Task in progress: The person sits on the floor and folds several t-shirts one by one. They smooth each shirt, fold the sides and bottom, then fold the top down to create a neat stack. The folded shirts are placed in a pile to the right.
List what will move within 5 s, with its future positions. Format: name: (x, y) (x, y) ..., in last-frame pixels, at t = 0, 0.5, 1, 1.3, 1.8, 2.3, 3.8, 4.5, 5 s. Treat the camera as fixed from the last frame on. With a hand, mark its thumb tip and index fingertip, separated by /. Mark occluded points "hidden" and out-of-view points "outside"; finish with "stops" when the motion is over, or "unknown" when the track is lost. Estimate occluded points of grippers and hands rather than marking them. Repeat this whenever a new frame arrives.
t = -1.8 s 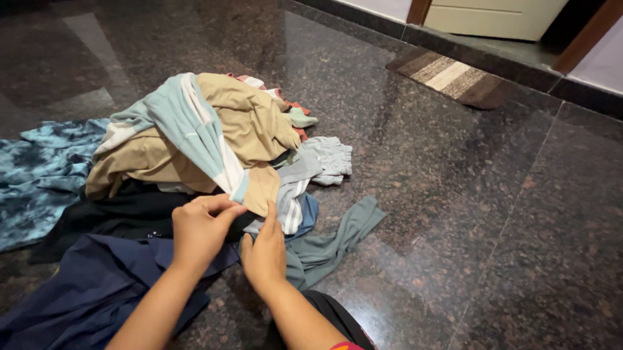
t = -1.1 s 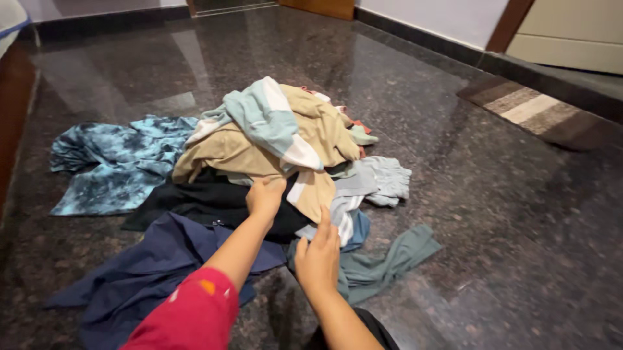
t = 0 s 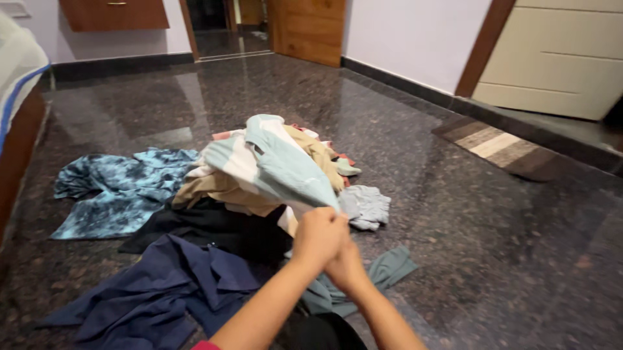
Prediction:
teal and white striped t-shirt: (274, 163) (381, 257) outside outside outside (586, 291) outside outside (552, 176)
left hand: (345, 215)/(336, 224) outside/(508, 346) (439, 348)/(443, 341) outside (487, 296)/(488, 294) (580, 141)/(574, 133) (581, 77)/(609, 55) (552, 58)/(564, 47) outside
right hand: (318, 249)/(336, 222) (583, 348)/(588, 327) outside outside outside outside unknown

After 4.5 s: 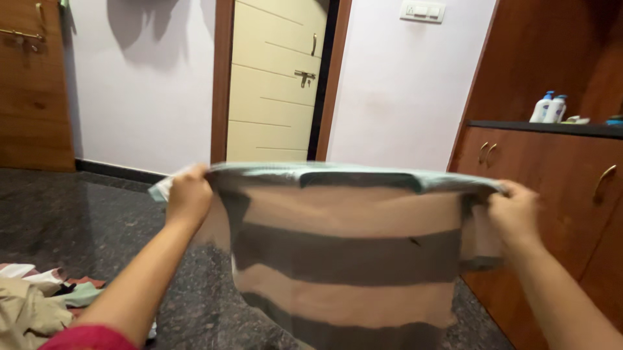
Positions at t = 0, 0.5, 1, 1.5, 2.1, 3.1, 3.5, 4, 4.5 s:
teal and white striped t-shirt: (343, 255) (253, 239) (287, 337) (306, 330) (305, 336) outside outside stops
left hand: (204, 171)/(211, 163) (132, 134)/(137, 123) outside outside outside outside outside outside outside
right hand: (484, 194)/(475, 186) (350, 177)/(342, 168) (397, 304)/(397, 292) outside outside outside outside/(402, 348) outside outside

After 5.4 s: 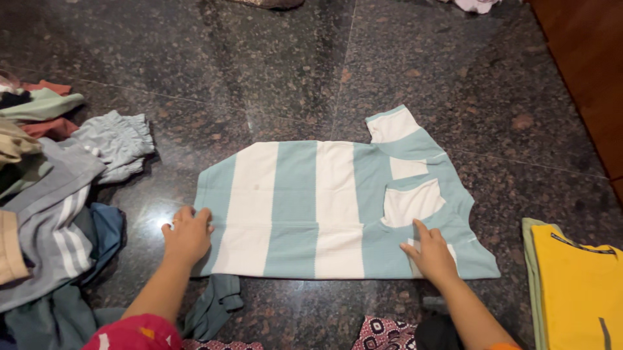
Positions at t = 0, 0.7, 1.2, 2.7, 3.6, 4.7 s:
teal and white striped t-shirt: (336, 209) (335, 208) (335, 208) (333, 202) (331, 233) (326, 235)
left hand: (210, 227)/(208, 215) (265, 254)/(240, 216) (214, 235)/(198, 234) (229, 161)/(224, 146) (208, 227)/(219, 214) (308, 224)/(302, 220)
right hand: (401, 246)/(415, 220) (394, 249)/(406, 219) (398, 248)/(412, 220) (432, 146)/(426, 135) (437, 252)/(432, 245) (456, 240)/(457, 231)

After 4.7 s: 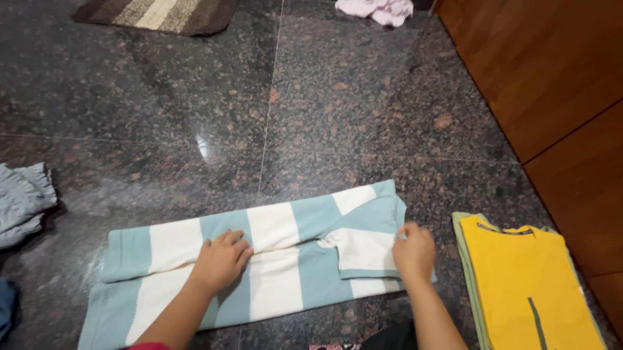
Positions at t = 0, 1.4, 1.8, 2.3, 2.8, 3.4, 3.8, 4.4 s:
teal and white striped t-shirt: (268, 261) (282, 257) (271, 265) (302, 255) (325, 255) (330, 260) (331, 259) (355, 244)
left hand: (250, 251)/(245, 248) (140, 267)/(115, 275) (115, 254)/(88, 243) (349, 225)/(341, 189) (283, 265)/(279, 235) (309, 286)/(303, 251) (271, 255)/(235, 240) (329, 247)/(333, 227)
right hand: (399, 241)/(398, 232) (316, 269)/(310, 244) (333, 255)/(333, 228) (377, 225)/(354, 226) (366, 240)/(364, 228) (330, 266)/(335, 229) (323, 272)/(328, 235) (342, 238)/(337, 231)

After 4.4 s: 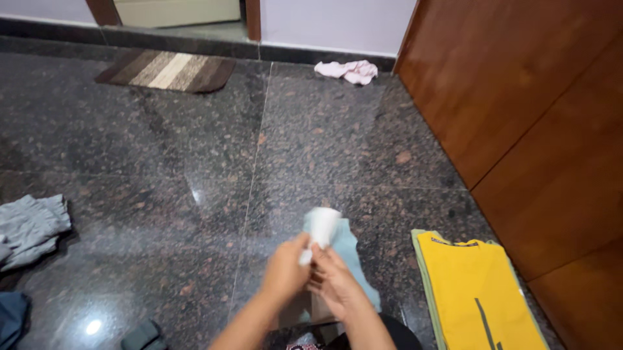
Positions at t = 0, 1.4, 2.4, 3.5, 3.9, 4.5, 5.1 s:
teal and white striped t-shirt: (329, 258) (492, 320) (524, 306) (469, 304) stops
left hand: (305, 259)/(309, 242) (429, 341)/(434, 318) (464, 266)/(454, 244) (313, 292)/(307, 273) (228, 303)/(232, 285) outside outside
right hand: (317, 251)/(314, 248) outside outside outside unknown

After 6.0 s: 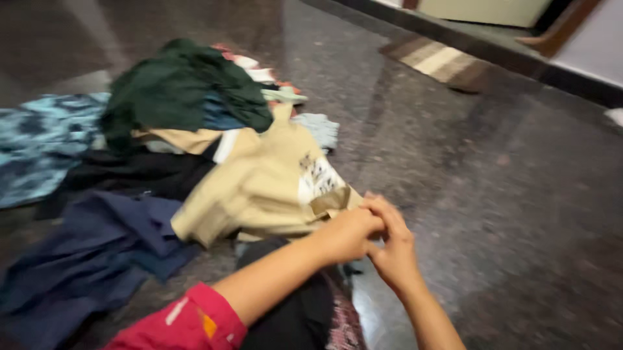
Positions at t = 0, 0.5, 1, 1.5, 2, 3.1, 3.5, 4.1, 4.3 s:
beige printed t-shirt: (273, 185) (381, 266) (419, 289) (440, 303) (429, 302) (535, 342) (434, 243) stops
left hand: (372, 243)/(384, 235) outside (390, 285)/(402, 275) (385, 282)/(400, 273) (399, 283)/(393, 276) (416, 271)/(433, 254) (359, 233)/(346, 204) (364, 289)/(366, 257) (370, 285)/(358, 272)
right hand: (363, 240)/(371, 203) outside outside outside outside outside (518, 335)/(513, 337) outside/(490, 331) outside/(506, 336)

